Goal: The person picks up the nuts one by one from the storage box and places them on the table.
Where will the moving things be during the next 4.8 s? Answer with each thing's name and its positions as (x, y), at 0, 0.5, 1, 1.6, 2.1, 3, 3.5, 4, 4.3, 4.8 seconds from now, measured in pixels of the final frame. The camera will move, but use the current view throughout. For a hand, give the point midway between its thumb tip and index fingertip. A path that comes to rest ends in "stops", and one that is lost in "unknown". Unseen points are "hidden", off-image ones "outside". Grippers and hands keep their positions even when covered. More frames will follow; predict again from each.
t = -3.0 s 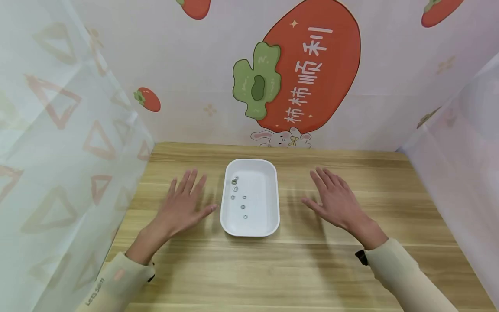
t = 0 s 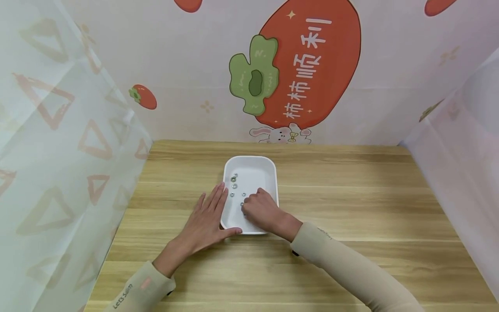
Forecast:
small silver hex nut: hidden hidden (261, 195) (302, 175) (313, 177) (312, 185) (312, 184) (313, 184) (312, 185) hidden
right hand: (244, 212) (249, 211) (257, 199) (299, 177) (310, 178) (311, 184) (310, 184) (309, 185) (310, 185) (303, 180)

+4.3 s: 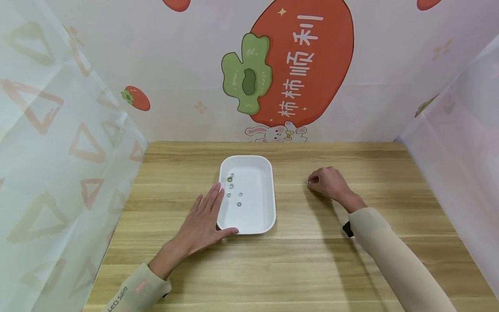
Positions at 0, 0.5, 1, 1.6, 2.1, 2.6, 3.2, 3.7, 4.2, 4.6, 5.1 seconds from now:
small silver hex nut: (239, 205) (239, 205) (239, 205) (239, 205) (239, 205) (239, 205) (238, 204) (241, 200) (245, 197) (256, 188) (285, 175)
right hand: (306, 183) (299, 179) (276, 176) (249, 187) (241, 197) (238, 200) (236, 202) (238, 202) (242, 198) (251, 192) (281, 177)

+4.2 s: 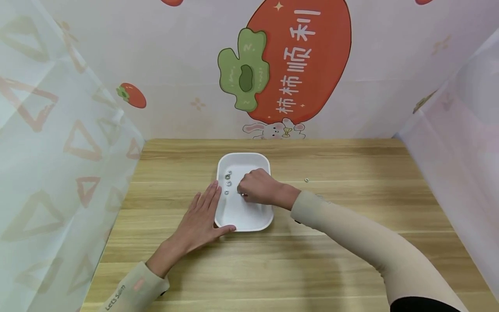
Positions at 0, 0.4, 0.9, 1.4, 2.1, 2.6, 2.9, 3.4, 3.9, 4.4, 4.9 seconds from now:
small silver hex nut: (242, 195) (253, 186) (282, 172) (320, 169) (328, 178) stops
right hand: (240, 196) (248, 189) (279, 174) (316, 170) (327, 177) (326, 179) (325, 179) (325, 180) (319, 177) (291, 174) (255, 179)

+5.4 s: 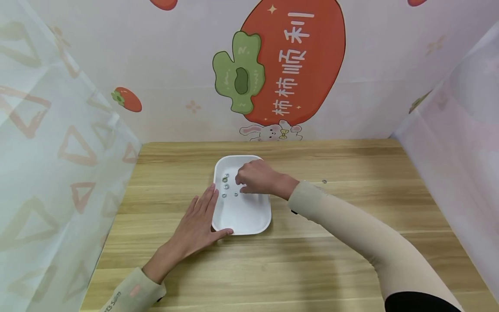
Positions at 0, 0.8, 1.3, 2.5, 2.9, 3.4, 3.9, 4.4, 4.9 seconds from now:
small silver hex nut: (235, 194) (235, 194) (234, 194) (251, 174) (274, 162) (309, 164) (316, 174) (312, 180) (313, 181)
right hand: (234, 189) (234, 194) (231, 194) (247, 179) (271, 165) (307, 166) (314, 175) (310, 182) (311, 182)

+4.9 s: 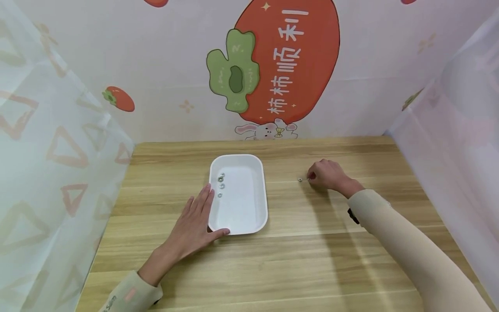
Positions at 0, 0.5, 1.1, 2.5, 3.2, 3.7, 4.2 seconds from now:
small silver hex nut: (220, 195) (220, 195) (220, 195) (220, 195) hidden hidden (230, 187)
right hand: (307, 180) (307, 181) (271, 174) (219, 196) (217, 198) (222, 192) (226, 189)

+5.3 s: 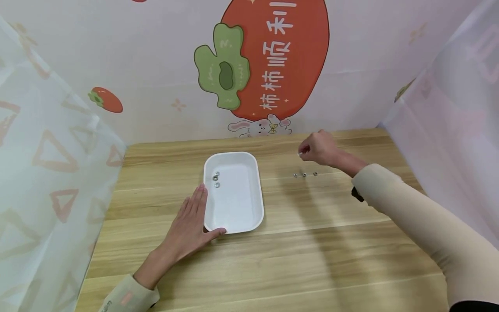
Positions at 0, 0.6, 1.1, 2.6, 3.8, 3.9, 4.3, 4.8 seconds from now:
small silver hex nut: (301, 154) (326, 170) (328, 174) hidden (328, 174) stops
right hand: (297, 155) (324, 170) (326, 175) (279, 162) (215, 180) (213, 181) stops

